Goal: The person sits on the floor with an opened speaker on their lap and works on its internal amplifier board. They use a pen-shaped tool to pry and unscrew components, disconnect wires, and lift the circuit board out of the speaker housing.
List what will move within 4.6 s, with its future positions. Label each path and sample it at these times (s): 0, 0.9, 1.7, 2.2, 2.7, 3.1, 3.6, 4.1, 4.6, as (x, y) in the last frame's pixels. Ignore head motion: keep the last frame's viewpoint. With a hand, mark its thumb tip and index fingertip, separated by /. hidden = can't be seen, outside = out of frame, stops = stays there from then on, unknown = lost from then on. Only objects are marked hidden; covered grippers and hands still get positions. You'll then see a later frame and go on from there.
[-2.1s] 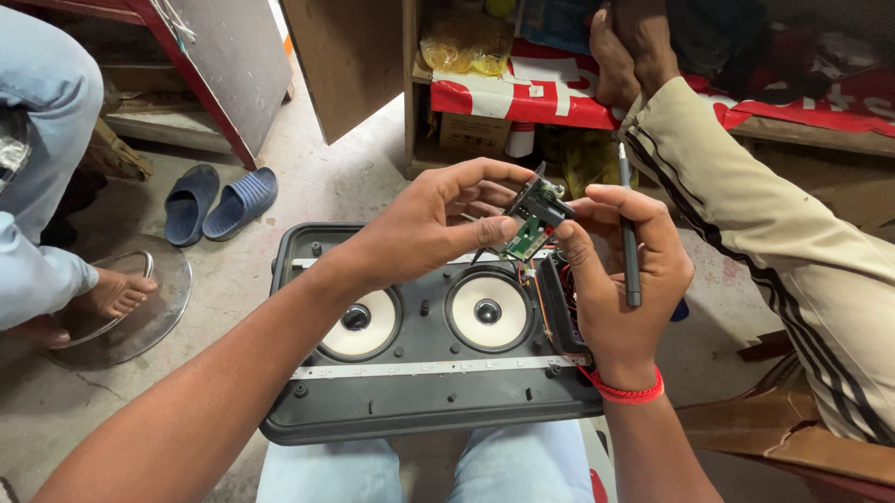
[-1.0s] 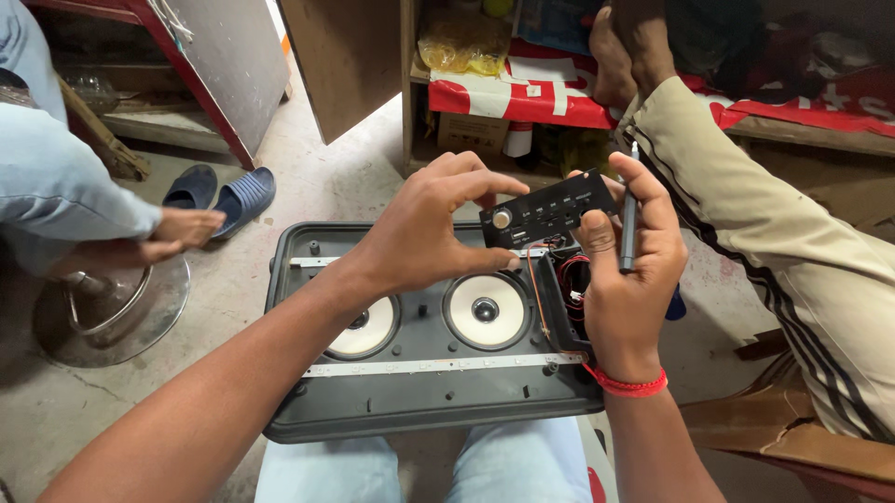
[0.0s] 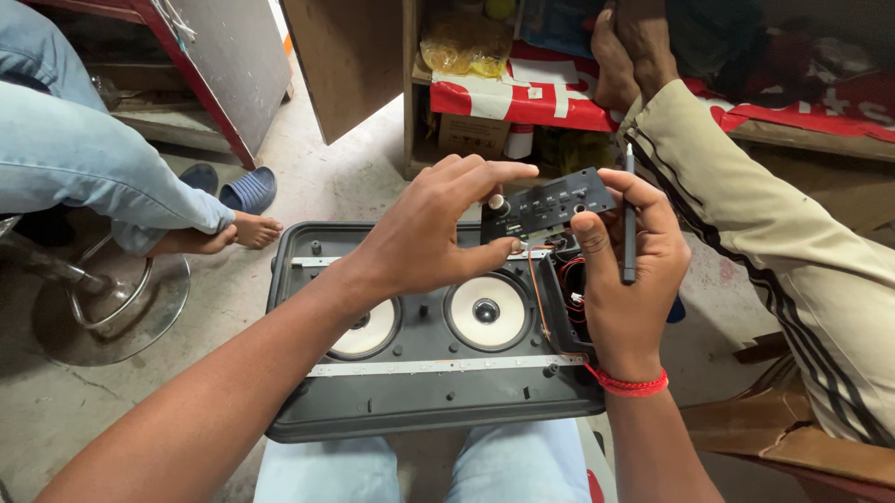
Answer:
amplifier circuit board with black control panel: (547, 205) (533, 203) (527, 211) (524, 210) (513, 203) (511, 197) (519, 198) (503, 212) (503, 215)
gray pen-shaped screwdriver: (629, 215) (588, 209) (584, 206) (572, 202) (557, 195) (548, 188) (559, 190) (543, 202) (544, 203)
left hand: (510, 249)/(533, 167) (522, 276)/(513, 160) (514, 299)/(505, 174) (512, 293)/(503, 167) (502, 278)/(496, 162) (499, 275)/(493, 162) (503, 264)/(499, 162) (478, 185)/(479, 165) (481, 181)/(486, 152)
right hand: (575, 210)/(601, 176) (507, 267)/(589, 155) (496, 279)/(585, 153) (494, 274)/(574, 152) (486, 260)/(563, 146) (480, 256)/(552, 141) (493, 257)/(560, 144) (483, 274)/(540, 154) (483, 276)/(537, 157)

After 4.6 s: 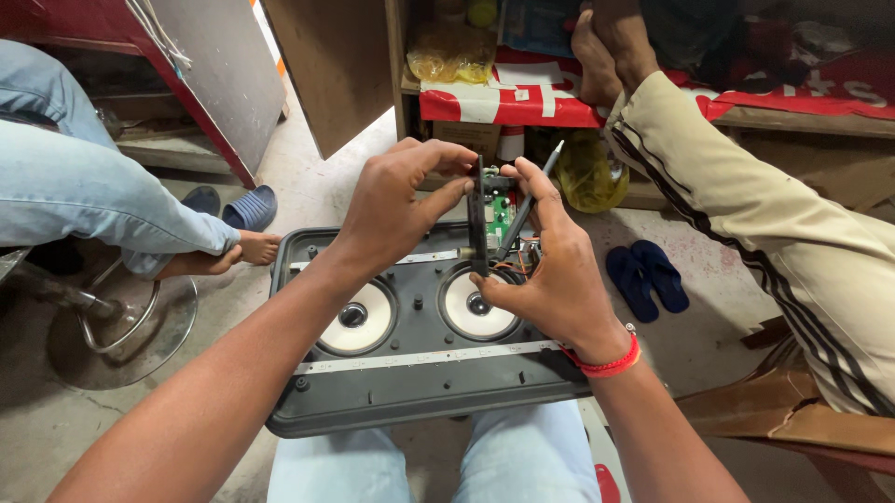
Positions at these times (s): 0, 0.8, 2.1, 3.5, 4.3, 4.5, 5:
gray pen-shaped screwdriver: (529, 201) (542, 200) (530, 205) (539, 205) (547, 204) (562, 209) (568, 226)
left hand: (468, 184)/(470, 156) (492, 236)/(480, 170) (464, 192)/(466, 162) (480, 243)/(504, 157) (488, 266)/(506, 173) (487, 265)/(498, 164) (495, 271)/(486, 209)
right hand: (476, 276)/(518, 157) (480, 273)/(534, 152) (476, 283)/(514, 163) (481, 270)/(534, 164) (505, 262)/(537, 162) (530, 244)/(543, 168) (529, 234)/(537, 190)

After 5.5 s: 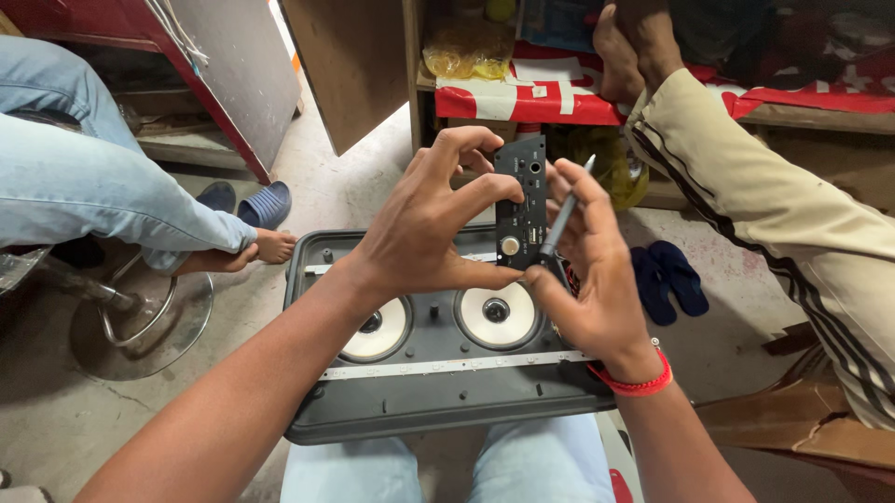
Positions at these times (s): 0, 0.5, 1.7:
right hand: (528, 272)/(563, 164) (509, 277)/(566, 159) (513, 270)/(573, 158)

